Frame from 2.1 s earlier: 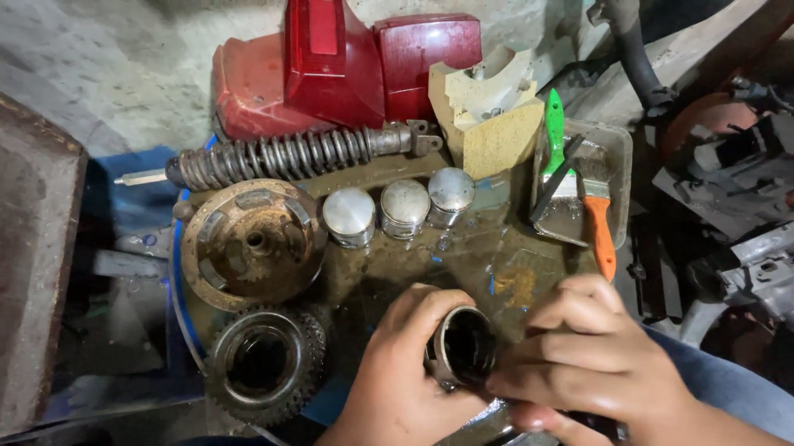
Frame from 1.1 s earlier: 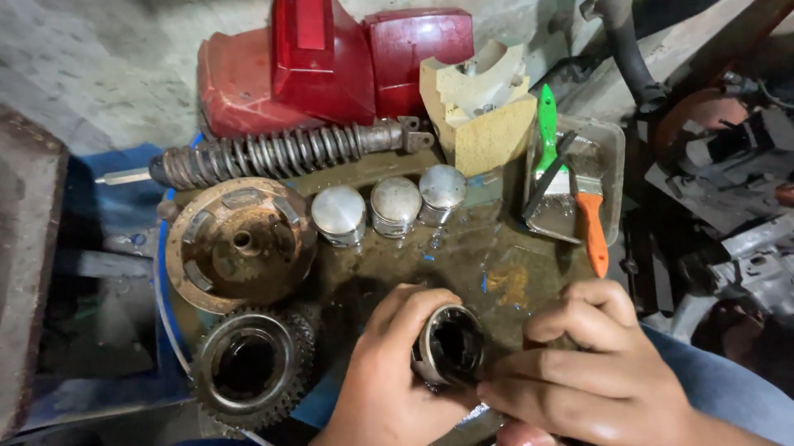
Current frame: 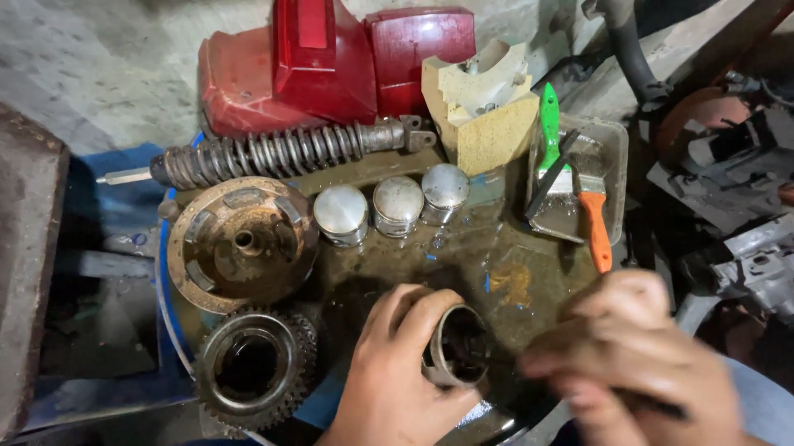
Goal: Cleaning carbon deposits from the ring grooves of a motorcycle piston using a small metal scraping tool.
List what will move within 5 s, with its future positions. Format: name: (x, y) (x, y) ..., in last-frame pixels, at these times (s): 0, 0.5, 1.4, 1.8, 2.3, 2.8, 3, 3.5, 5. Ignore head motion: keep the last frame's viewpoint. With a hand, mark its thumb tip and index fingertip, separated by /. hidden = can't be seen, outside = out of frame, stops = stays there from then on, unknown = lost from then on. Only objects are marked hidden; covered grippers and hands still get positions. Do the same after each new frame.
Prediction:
hollow metal motorcycle piston: (453, 346) (448, 336) (431, 344) (440, 349) (440, 350) (449, 353) (448, 350) (448, 350) (452, 344)
black long-handled scraping brush: (564, 380) (581, 362) (630, 288) (629, 306) (617, 337) (531, 389) (553, 385) (531, 365) (536, 361)
left hand: (475, 366)/(461, 303) (468, 368)/(449, 295) (467, 357)/(441, 308) (472, 360)/(451, 306) (468, 346)/(450, 307) (459, 335)/(465, 314) (464, 337)/(467, 313) (465, 345)/(468, 315) (430, 354)/(469, 310)
right hand: (569, 398)/(528, 370) (584, 365)/(543, 350) (780, 256)/(667, 269) (717, 274)/(681, 256) (709, 333)/(646, 316) (521, 423)/(500, 375) (551, 420)/(530, 372) (531, 382)/(506, 358) (533, 379)/(508, 356)

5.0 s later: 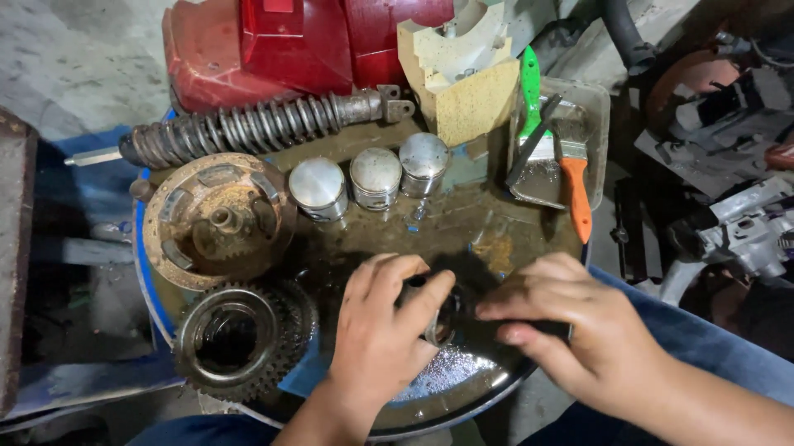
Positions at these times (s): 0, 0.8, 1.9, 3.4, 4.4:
black long-handled scraping brush: (506, 317) (503, 307) (501, 312) (508, 321) (540, 320)
left hand: (409, 319)/(444, 274) (408, 315)/(439, 268) (415, 303)/(438, 264) (435, 294)/(440, 270) (431, 300)/(443, 272)
right hand: (503, 334)/(480, 315) (507, 315)/(484, 302) (506, 329)/(482, 310) (513, 339)/(489, 316) (567, 337)/(527, 325)

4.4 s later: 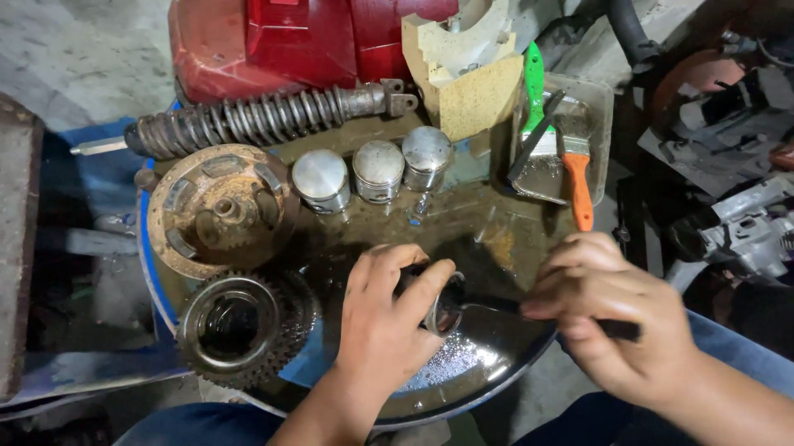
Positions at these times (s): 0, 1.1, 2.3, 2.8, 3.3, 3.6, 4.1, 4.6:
black long-handled scraping brush: (543, 311) (538, 307) (538, 329) (519, 329) (505, 316) (516, 313) (496, 319) (522, 315)
left hand: (434, 292)/(448, 264) (446, 293)/(444, 259) (445, 299)/(442, 258) (430, 297)/(447, 261) (436, 293)/(438, 258) (444, 291)/(440, 257) (434, 286)/(435, 257) (440, 289)/(433, 256)
right hand: (570, 326)/(530, 316) (567, 320)/(531, 315) (561, 352)/(520, 326) (534, 350)/(501, 322) (510, 336)/(481, 307) (537, 339)/(499, 309) (498, 343)/(472, 311) (538, 339)/(504, 311)

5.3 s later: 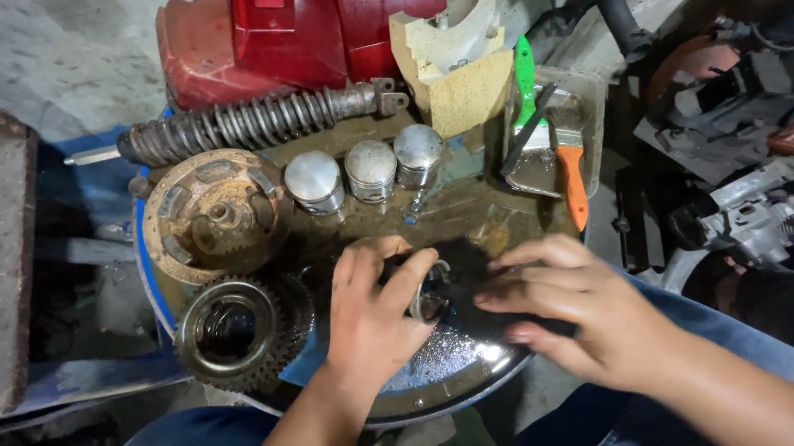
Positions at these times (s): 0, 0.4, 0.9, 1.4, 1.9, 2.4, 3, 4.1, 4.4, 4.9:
black long-handled scraping brush: (506, 313) (505, 309) (521, 304) (523, 302) (505, 311) (503, 317) (523, 302) (514, 320) (502, 314) (515, 314)
left hand: (418, 286)/(430, 254) (408, 288)/(432, 257) (404, 297)/(435, 256) (404, 300)/(435, 257) (411, 300)/(434, 256) (429, 291)/(440, 261) (435, 287)/(437, 258) (431, 283)/(433, 257) (432, 284)/(438, 262) (435, 289)/(437, 257)
right hand: (512, 339)/(482, 302) (510, 333)/(480, 302) (539, 311)/(504, 302) (550, 312)/(506, 303) (514, 325)/(482, 303) (512, 335)/(472, 306) (554, 307)/(505, 298) (535, 345)/(489, 313) (508, 330)/(469, 303) (534, 329)/(492, 309)

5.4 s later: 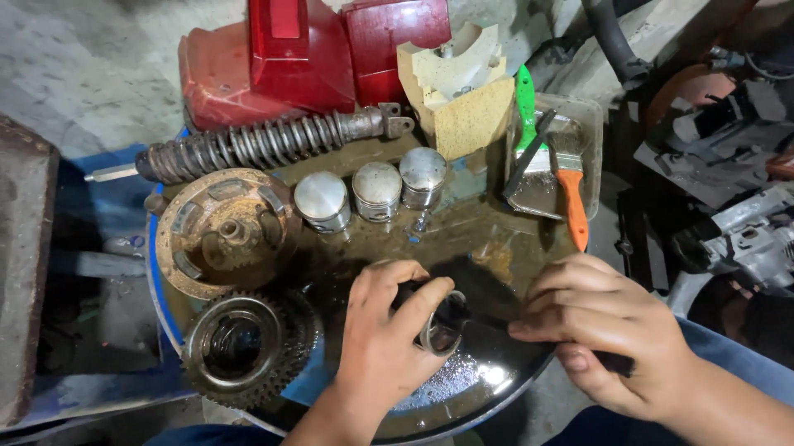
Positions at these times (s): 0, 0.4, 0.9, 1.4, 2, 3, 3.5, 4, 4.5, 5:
hollow metal motorcycle piston: (435, 318) (432, 316) (421, 309) (421, 321) (427, 331) (416, 303) (411, 297) (412, 298) (417, 301) (420, 302)
black long-handled scraping brush: (536, 334) (521, 331) (539, 323) (622, 289) (608, 291) (502, 322) (473, 323) (476, 320) (496, 321) (508, 316)
left hand: (451, 311)/(446, 280) (439, 311)/(443, 276) (438, 301)/(424, 267) (442, 309)/(423, 280) (449, 322)/(444, 295) (419, 298)/(425, 266) (409, 301)/(418, 261) (419, 293)/(419, 265) (429, 295)/(422, 265) (437, 296)/(428, 267)
right hand: (568, 349)/(518, 336) (544, 346)/(502, 329) (591, 351)/(531, 319) (754, 293)/(625, 287) (718, 255)/(608, 289) (523, 307)/(475, 313) (471, 324)/(434, 311) (482, 319)/(444, 310) (517, 312)/(476, 321) (532, 305)/(487, 316)

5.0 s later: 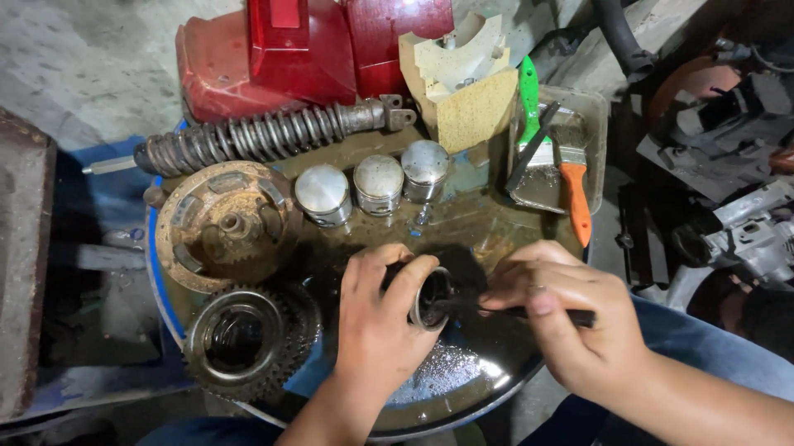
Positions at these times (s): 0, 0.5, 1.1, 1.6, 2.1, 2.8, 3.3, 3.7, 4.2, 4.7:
black long-handled scraping brush: (511, 310) (487, 311) (514, 308) (488, 310) (481, 327) (484, 315) (478, 326) (482, 339) (505, 334) (492, 310)
left hand: (438, 289)/(430, 261) (430, 299)/(431, 261) (447, 300)/(436, 261) (443, 300)/(431, 261) (406, 300)/(424, 261) (426, 293)/(428, 263) (419, 293)/(423, 262) (431, 294)/(429, 267) (425, 305)/(437, 266) (438, 297)/(430, 262)
right hand: (536, 299)/(490, 309) (482, 308)/(457, 310) (534, 291)/(496, 306) (482, 307)/(462, 302) (477, 336)/(447, 316) (479, 308)/(454, 308) (471, 333)/(450, 322) (474, 349)/(451, 329) (506, 335)/(485, 334) (493, 298)/(467, 304)

